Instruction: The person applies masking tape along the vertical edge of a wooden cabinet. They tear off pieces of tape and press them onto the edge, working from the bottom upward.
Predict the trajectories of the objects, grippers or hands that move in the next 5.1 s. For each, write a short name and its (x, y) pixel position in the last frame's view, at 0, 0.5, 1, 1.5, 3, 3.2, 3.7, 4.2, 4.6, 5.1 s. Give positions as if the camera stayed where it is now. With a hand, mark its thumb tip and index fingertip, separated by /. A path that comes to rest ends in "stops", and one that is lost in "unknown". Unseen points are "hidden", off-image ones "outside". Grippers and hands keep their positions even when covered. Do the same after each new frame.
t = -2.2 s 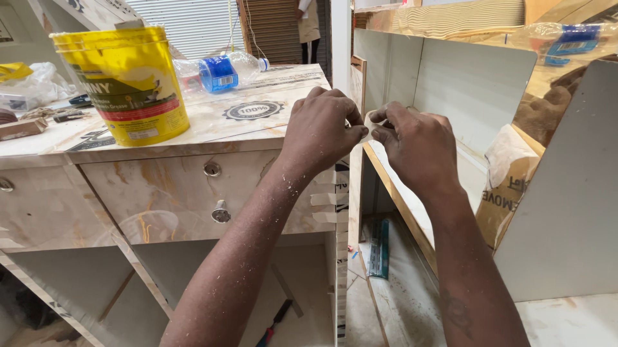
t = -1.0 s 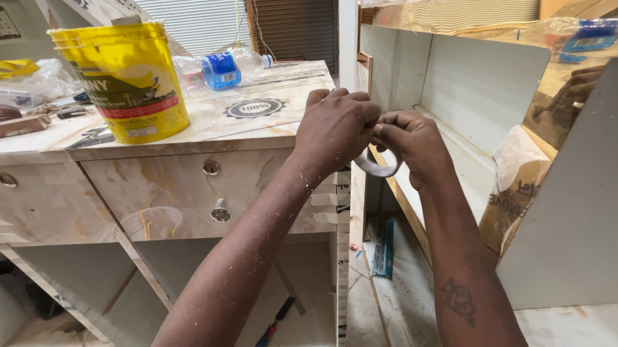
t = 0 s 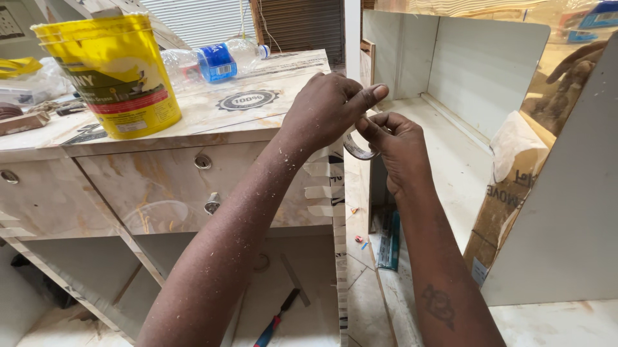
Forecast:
masking tape roll: (361, 141) (362, 133) (362, 131) (361, 132) (349, 142) (378, 116) (365, 126) (365, 135) (363, 133) (360, 129)
left hand: (384, 90)/(355, 118) (380, 96)/(343, 112) (356, 59)/(337, 61) (341, 129)/(333, 109) (340, 128)/(332, 115) (339, 128)/(333, 115) (339, 127)/(332, 115) (332, 127)/(335, 112) (330, 129)/(331, 111) (326, 134)/(328, 108)
right hand: (359, 121)/(364, 125) (358, 114)/(363, 119) (361, 116)/(364, 122) (365, 115)/(365, 125) (345, 110)/(348, 116) (355, 129)/(352, 112) (351, 148)/(346, 105) (352, 156)/(346, 117) (350, 154)/(346, 119) (351, 148)/(348, 121)

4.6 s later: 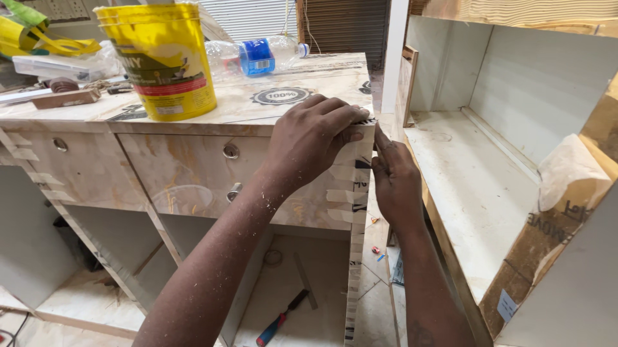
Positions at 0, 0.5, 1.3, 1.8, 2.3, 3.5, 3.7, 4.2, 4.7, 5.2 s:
masking tape roll: (391, 141) (389, 137) hidden hidden hidden (389, 143) (391, 133) (396, 137) (421, 232) (377, 267)
left hand: (357, 133)/(360, 115) (352, 138)/(356, 112) (347, 137)/(354, 113) (347, 134)/(351, 111) (363, 135)/(353, 118) (315, 130)/(356, 82) (324, 132)/(347, 96) (332, 126)/(352, 94) (322, 182)/(334, 154) (336, 265)/(329, 269)
right hand: (375, 161)/(375, 125) (377, 156)/(377, 127) (374, 156)/(379, 130) (372, 157)/(376, 132) (378, 158)/(376, 138) (380, 150)/(383, 117) (378, 153)/(379, 119) (383, 153)/(379, 125) (404, 222)/(411, 205) (359, 274)/(368, 264)

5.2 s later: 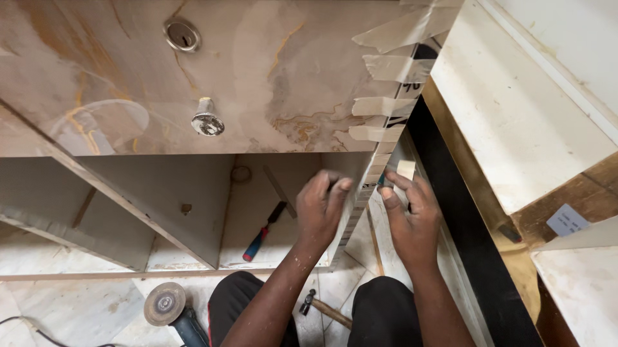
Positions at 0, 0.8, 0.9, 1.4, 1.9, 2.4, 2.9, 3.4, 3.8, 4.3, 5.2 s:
masking tape roll: (404, 178) (414, 179) (412, 171) (403, 187) (380, 211) (362, 251) (366, 249) (372, 269) (373, 277) (372, 274) (287, 282)
left hand: (348, 182)/(336, 187) (384, 175)/(393, 160) (383, 171)/(390, 157) (364, 168)/(356, 155) (337, 220)/(327, 193) (340, 251)/(329, 226) (340, 258)/(329, 236) (337, 261)/(329, 246) (333, 255)/(329, 241) (335, 258)/(330, 243) (269, 274)/(293, 274)
right hand: (383, 190)/(389, 176) (381, 168)/(396, 173) (384, 164)/(396, 172) (372, 189)/(387, 179) (359, 216)/(369, 203) (349, 250)/(352, 244) (369, 245)/(364, 249) (364, 259)/(363, 261) (367, 267)/(366, 268) (370, 265)/(368, 266) (284, 278)/(286, 282)

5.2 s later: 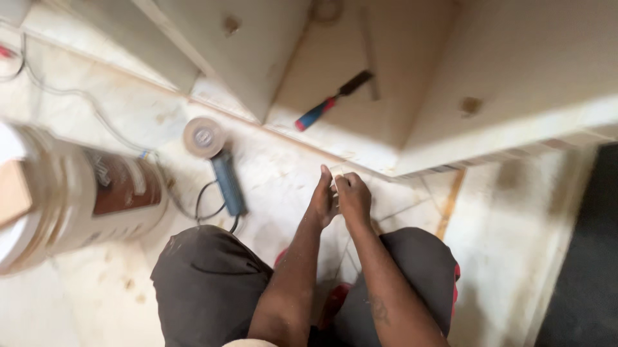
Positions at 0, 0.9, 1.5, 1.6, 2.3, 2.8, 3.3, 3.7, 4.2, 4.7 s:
masking tape roll: (336, 183) hidden hidden hidden (254, 195) stops
wooden-handled hammer: (386, 234) (386, 234) (399, 252) (399, 256) (356, 281) stops
left hand: (323, 166)/(348, 179) (311, 195)/(306, 180) (300, 190)/(295, 179) (302, 189)/(296, 178) (380, 222)/(376, 198) (385, 223)/(383, 199) stops
right hand: (339, 178)/(339, 183) (359, 226)/(366, 221) (376, 228)/(388, 210) (376, 233)/(386, 216) (388, 213)/(395, 201) (390, 208)/(395, 202) (392, 203)/(398, 205) (392, 204)/(397, 205) stops

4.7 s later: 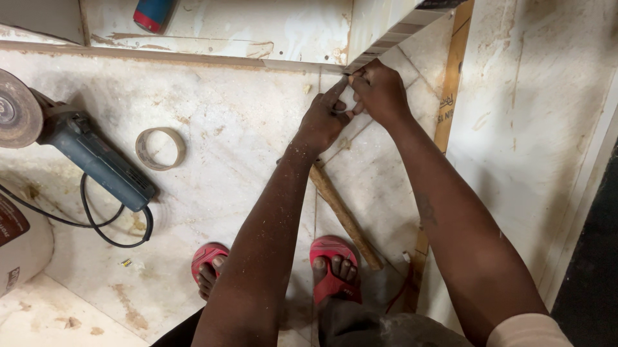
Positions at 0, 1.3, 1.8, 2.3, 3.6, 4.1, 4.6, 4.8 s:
wooden-handled hammer: (338, 206) (338, 206) (338, 206) (335, 207) (151, 236) (204, 180) (212, 192) (193, 199)
left hand: (350, 116)/(344, 79) (327, 122)/(316, 86) (276, 133)/(270, 140) (285, 171)/(290, 151) outside outside outside outside
right hand: (351, 78)/(354, 75) (346, 101)/(348, 79) (352, 130)/(359, 134) (345, 168)/(344, 163) (92, 223)/(84, 206) (150, 182)/(170, 167) (145, 173)/(148, 163) (138, 194)/(140, 184)

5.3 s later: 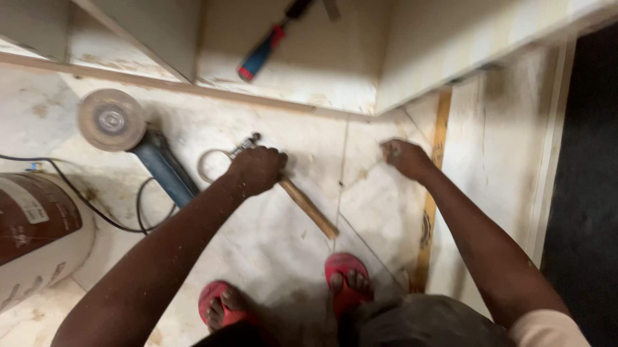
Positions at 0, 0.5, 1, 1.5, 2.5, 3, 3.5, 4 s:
left hand: (283, 178)/(276, 170) (314, 185)/(308, 175) (308, 188)/(300, 181) (319, 186)/(313, 178) (335, 153)/(331, 139) (347, 152)/(341, 141) (343, 155)/(339, 145) (355, 162)/(350, 146)
right hand: (383, 157)/(381, 147) (341, 130)/(340, 136) (346, 132)/(342, 135) (345, 133)/(343, 139) (351, 137)/(353, 138) (361, 137)/(377, 132) (401, 132)/(399, 127) (363, 160)/(359, 157)

